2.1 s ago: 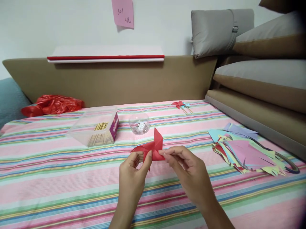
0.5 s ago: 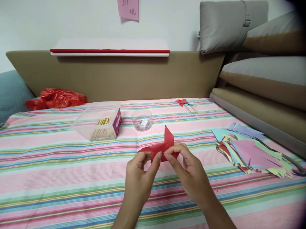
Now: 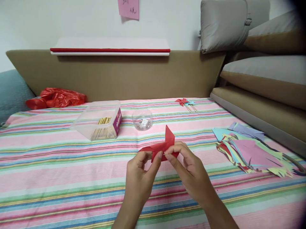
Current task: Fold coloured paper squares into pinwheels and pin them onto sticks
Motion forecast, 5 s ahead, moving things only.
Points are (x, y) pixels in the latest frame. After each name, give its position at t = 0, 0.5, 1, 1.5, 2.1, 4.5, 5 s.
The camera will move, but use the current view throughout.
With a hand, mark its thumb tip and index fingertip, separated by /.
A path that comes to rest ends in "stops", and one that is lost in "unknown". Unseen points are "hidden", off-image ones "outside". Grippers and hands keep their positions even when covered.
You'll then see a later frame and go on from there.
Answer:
red paper pinwheel: (162, 147) (163, 147) (164, 150) (166, 151) (165, 152) (180, 137) (183, 139)
left hand: (161, 153)/(159, 163) (161, 154)/(158, 164) (162, 155)/(163, 160) (163, 156)/(166, 156) (163, 156)/(166, 155) (112, 105)/(108, 104) (143, 139)/(145, 149)
right hand: (168, 153)/(165, 157) (169, 153)/(168, 153) (169, 152)/(163, 147) (169, 151)/(164, 150) (169, 151)/(166, 155) (182, 137)/(178, 139) (184, 138)/(176, 139)

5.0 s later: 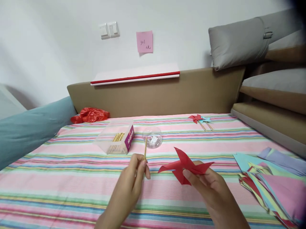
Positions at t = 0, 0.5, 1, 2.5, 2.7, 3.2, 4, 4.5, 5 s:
red paper pinwheel: (185, 168) (172, 184) (168, 184) (171, 191) (169, 191) (172, 184) (170, 200) (169, 200) (148, 147)
wooden stick: (145, 153) (159, 169) (165, 174) (168, 185) (168, 186) (169, 179) (160, 188) (158, 187) (148, 166)
left hand: (145, 164)/(147, 173) (158, 179)/(161, 187) (161, 182)/(165, 199) (159, 185)/(157, 197) (157, 185)/(157, 195) (158, 181)/(160, 193) (151, 184)/(155, 195) (151, 183)/(156, 192) (149, 162)/(157, 168)
right hand: (184, 168)/(179, 166) (180, 183)/(177, 185) (178, 184)/(174, 183) (178, 190)/(175, 187) (177, 192)/(174, 188) (176, 179)/(174, 183) (174, 199)/(170, 191) (175, 198)/(169, 195) (154, 181)/(153, 194)

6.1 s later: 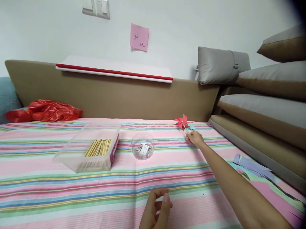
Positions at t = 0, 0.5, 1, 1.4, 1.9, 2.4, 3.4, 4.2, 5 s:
pink paper square: (277, 198) (277, 198) (277, 198) (277, 198) (277, 198) (277, 198) (288, 208) outside (185, 215)
right hand: (185, 135)/(186, 135) (189, 136)/(191, 136) (257, 196)/(260, 183) (258, 198)/(255, 187) (273, 200)/(261, 189) (290, 223)/(271, 201) (289, 211)/(270, 198) outside/(299, 199) (189, 194)/(189, 207)

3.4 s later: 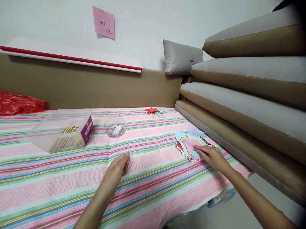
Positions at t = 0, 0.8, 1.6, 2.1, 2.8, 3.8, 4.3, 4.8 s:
pink paper square: (192, 146) (197, 140) (123, 149) (123, 151) (120, 149) (117, 146) stops
left hand: (131, 151)/(124, 166) (129, 152)/(124, 168) (123, 148)/(124, 142) (124, 151)/(129, 152) (122, 150)/(125, 146) (118, 147)/(122, 148) (119, 148)/(122, 151) (118, 149)/(119, 155)
right hand: (199, 151)/(193, 147) (201, 141)/(200, 142) (134, 145)/(135, 154) (132, 144)/(132, 133) (128, 143)/(134, 133) (124, 151)/(125, 153) stops

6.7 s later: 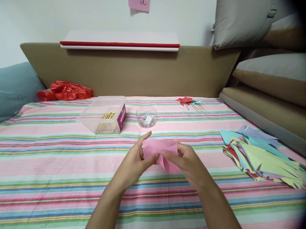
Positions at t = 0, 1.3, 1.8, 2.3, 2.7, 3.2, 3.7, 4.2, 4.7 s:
pink paper square: (162, 153) (160, 136) (158, 138) (152, 139) (152, 139) (153, 137) (154, 137) (160, 148) (162, 151)
left hand: (162, 153)/(153, 132) (158, 141)/(159, 145) (156, 140)/(157, 145) (151, 138)/(149, 140) (152, 139)/(149, 144) (155, 140)/(151, 149) (156, 141)/(152, 147) (157, 146)/(155, 133) (159, 149)/(152, 132)
right hand: (161, 150)/(158, 148) (165, 138)/(161, 137) (163, 139)/(162, 137) (157, 158)/(164, 131) (159, 154)/(156, 153) (162, 145)/(161, 149) (159, 145)/(160, 150) (171, 143)/(166, 149) (161, 148)/(157, 145)

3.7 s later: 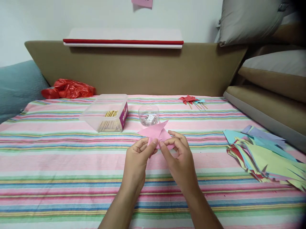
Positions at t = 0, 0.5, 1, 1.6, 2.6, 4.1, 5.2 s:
pink paper square: (157, 135) (163, 147) (165, 150) (165, 139) (155, 136) (161, 137) (166, 150)
left hand: (159, 140)/(154, 145) (160, 144)/(157, 132) (162, 147)/(155, 131) (164, 140)/(163, 146) (153, 136)/(151, 141) (161, 140)/(160, 147) (164, 147)/(161, 155)
right hand: (162, 143)/(162, 148) (174, 141)/(169, 148) (164, 146)/(160, 143) (165, 138)/(165, 135) (157, 153)/(154, 155) (163, 143)/(163, 145) (166, 148)/(160, 142)

